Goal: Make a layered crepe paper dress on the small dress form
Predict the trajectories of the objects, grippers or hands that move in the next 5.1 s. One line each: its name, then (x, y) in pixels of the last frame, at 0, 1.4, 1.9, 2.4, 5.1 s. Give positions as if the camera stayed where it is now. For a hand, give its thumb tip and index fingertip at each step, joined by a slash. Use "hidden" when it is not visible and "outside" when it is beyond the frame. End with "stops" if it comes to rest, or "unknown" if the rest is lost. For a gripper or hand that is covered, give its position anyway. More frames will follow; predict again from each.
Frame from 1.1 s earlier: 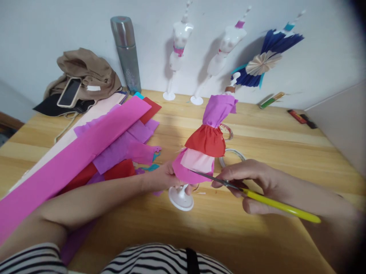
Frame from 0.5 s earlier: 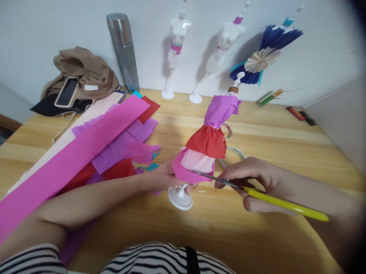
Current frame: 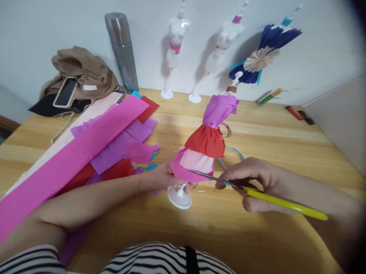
dress form with purple, red and pink dress: hidden (197, 136) (204, 139) hidden (193, 118)
scissors with red and yellow handles: (241, 188) hidden (275, 214) (272, 217) (204, 202)

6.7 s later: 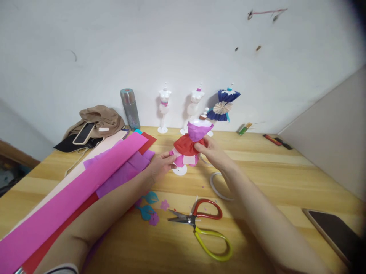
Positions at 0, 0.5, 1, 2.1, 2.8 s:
dress form with purple, red and pink dress: (189, 145) (189, 147) (176, 144) (173, 145) (179, 147)
scissors with red and yellow handles: (196, 222) (196, 222) (196, 222) (207, 187) (203, 187)
left hand: (177, 154)/(180, 156) (183, 172)/(182, 163) (185, 159)/(186, 161) (188, 168)/(187, 174) (191, 172)/(188, 175)
right hand: (192, 143)/(186, 136) (209, 162)/(208, 159) (213, 230)/(191, 222) (207, 193)/(192, 182) (200, 194)/(187, 183)

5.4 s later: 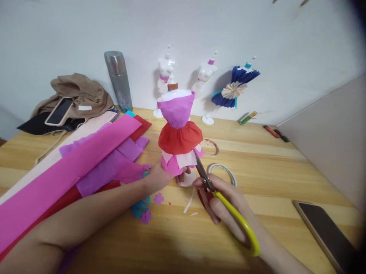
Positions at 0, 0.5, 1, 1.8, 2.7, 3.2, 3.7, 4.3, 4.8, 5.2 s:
dress form with purple, red and pink dress: hidden hidden hidden (180, 139) (181, 141) (181, 132) (190, 132) (185, 134) (184, 134) (182, 134)
scissors with red and yellow handles: (213, 192) (212, 192) (212, 192) (212, 194) (214, 193) (224, 191) (260, 195) (227, 205) (228, 218) (235, 198)

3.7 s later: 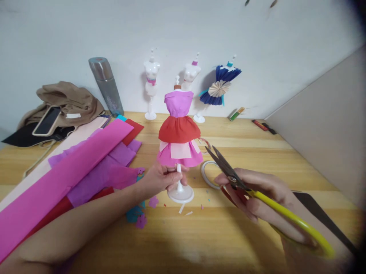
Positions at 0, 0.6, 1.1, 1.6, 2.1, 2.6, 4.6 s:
dress form with purple, red and pink dress: (179, 132) (175, 135) (174, 136) (171, 135) (171, 135) (174, 139) (178, 143)
scissors with red and yellow handles: (243, 190) (213, 202) (214, 215) (221, 195) (215, 193) stops
left hand: (186, 175)/(190, 172) (181, 173)/(181, 181) (186, 173)/(186, 175) (183, 172)/(180, 179) (184, 173)/(183, 177) (184, 176)/(184, 179) (185, 182)/(183, 188)
right hand: (241, 196)/(218, 180) (226, 206)/(195, 205) (233, 219)/(198, 232) (217, 198)/(203, 193) (201, 196)/(198, 192) (202, 200)/(198, 192) (206, 198)/(199, 192)

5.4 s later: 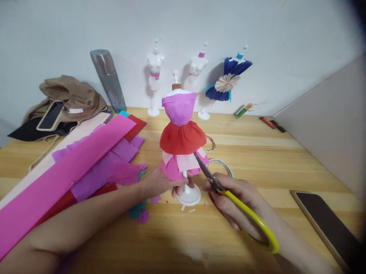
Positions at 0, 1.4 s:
dress form with purple, red and pink dress: (182, 139) (191, 138)
scissors with red and yellow handles: (220, 190) (246, 186)
left hand: (191, 181)/(189, 184) (191, 184)/(197, 184)
right hand: (210, 195)/(206, 194) (252, 191)/(228, 191)

